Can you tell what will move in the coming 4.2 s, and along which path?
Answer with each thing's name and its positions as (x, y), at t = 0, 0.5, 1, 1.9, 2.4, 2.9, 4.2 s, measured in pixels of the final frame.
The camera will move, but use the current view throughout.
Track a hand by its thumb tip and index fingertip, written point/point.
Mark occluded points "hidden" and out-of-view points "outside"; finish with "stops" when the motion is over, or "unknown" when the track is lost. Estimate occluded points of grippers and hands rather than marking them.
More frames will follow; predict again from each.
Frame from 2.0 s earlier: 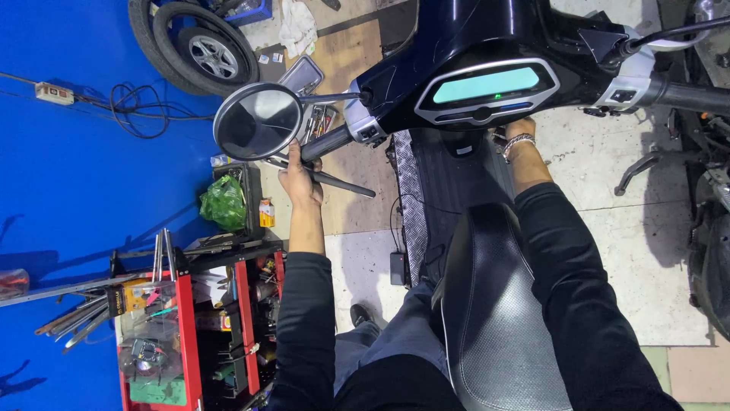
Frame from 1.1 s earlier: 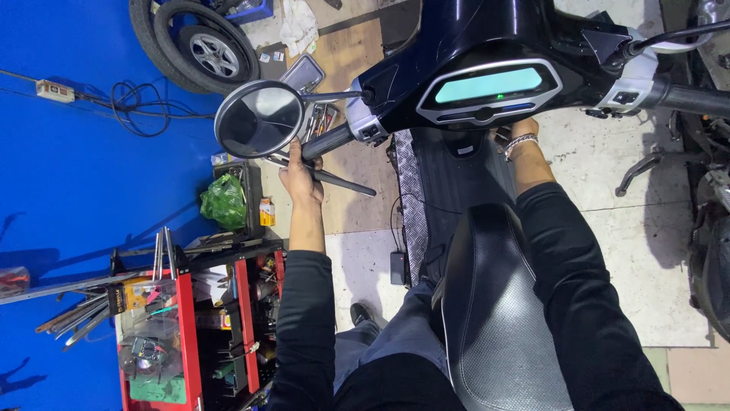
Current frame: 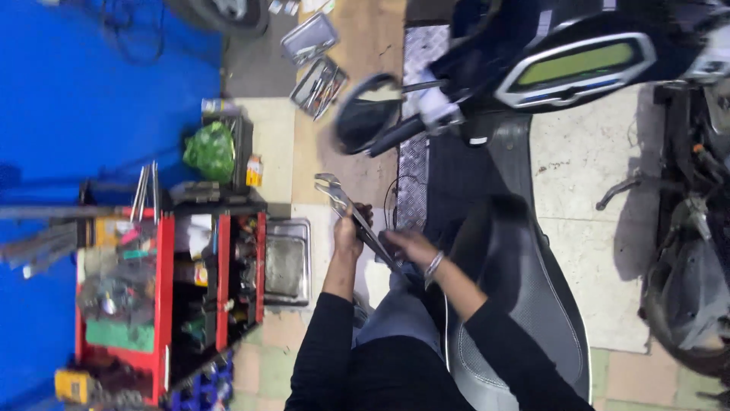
large groove-joint pliers: (356, 219) (245, 346) outside outside outside outside outside
left hand: (352, 202)/(362, 208) (246, 341)/(252, 341) outside outside outside outside outside/(138, 404)
right hand: (382, 232)/(382, 239) (282, 363)/(288, 346) outside outside outside outside outside

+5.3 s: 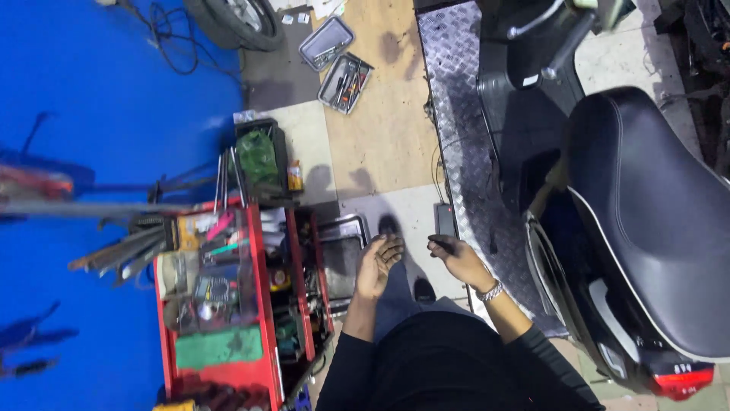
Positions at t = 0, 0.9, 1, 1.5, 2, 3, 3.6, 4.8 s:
left hand: (384, 237)/(393, 237) outside outside outside outside outside outside outside
right hand: (430, 243)/(428, 239) outside outside outside outside outside outside outside

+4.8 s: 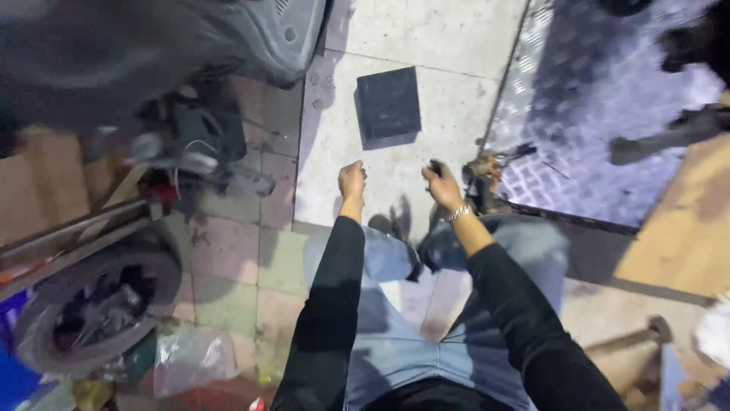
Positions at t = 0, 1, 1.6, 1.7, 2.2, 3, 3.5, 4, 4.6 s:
black battery with yellow label: (389, 105) (407, 108) (441, 227) (462, 270) outside hidden hidden hidden hidden
left hand: (362, 161)/(357, 164) (425, 131)/(391, 107) (453, 244)/(412, 228) (483, 299)/(435, 271) outside unknown
right hand: (420, 167)/(430, 161) (415, 137)/(416, 143) (477, 247)/(448, 241) (496, 289)/(462, 280) outside unknown

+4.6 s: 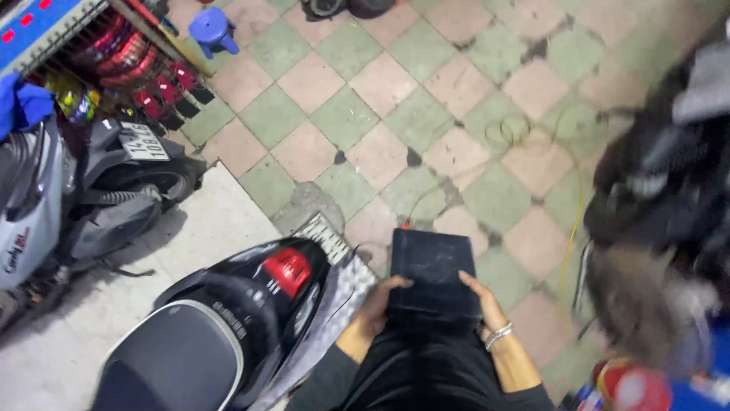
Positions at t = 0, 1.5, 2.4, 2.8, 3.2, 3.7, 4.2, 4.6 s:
black battery with yellow label: (432, 275) outside (161, 3) outside outside hidden hidden hidden
left hand: (410, 283)/(418, 285) outside outside/(161, 19) outside outside outside (280, 128)/(286, 138) (360, 217)/(362, 220)
right hand: (461, 276)/(454, 272) outside outside outside outside outside (226, 60)/(247, 80) (285, 200)/(285, 201)

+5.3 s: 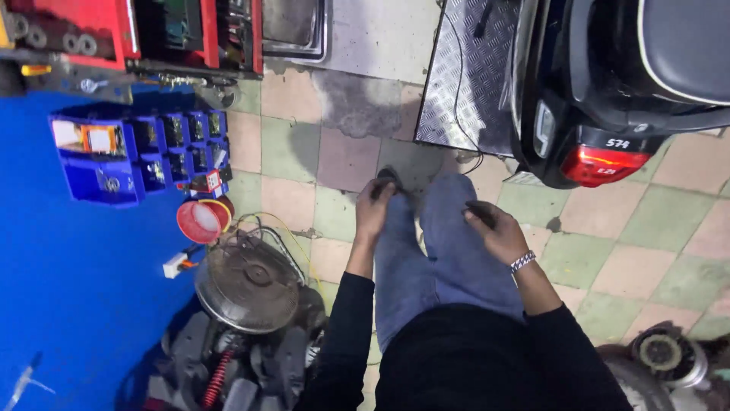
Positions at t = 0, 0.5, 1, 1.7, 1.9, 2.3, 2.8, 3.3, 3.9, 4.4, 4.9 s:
left hand: (394, 184)/(391, 181) (416, 116)/(413, 121) (438, 111)/(436, 111) (502, 175)/(507, 176) (500, 158)/(503, 159) (498, 159)/(504, 161) (504, 190)/(518, 182) (536, 164)/(537, 163) (535, 137)/(538, 139) (547, 138)/(540, 133) (553, 139)/(548, 136)
right hand: (463, 212)/(468, 206) (428, 144)/(435, 146) (433, 141)/(443, 137) (463, 187)/(473, 184) (463, 195)/(474, 194) (496, 215)/(509, 218) (569, 161)/(572, 160) (594, 136)/(604, 123) (549, 133)/(564, 108) stops

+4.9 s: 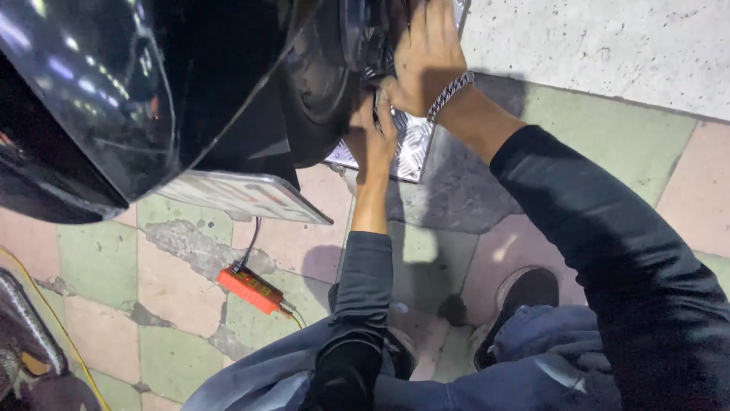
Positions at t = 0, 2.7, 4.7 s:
right hand: (380, 80)/(410, 25) (383, 76)/(421, 19) (386, 71)/(423, 13)

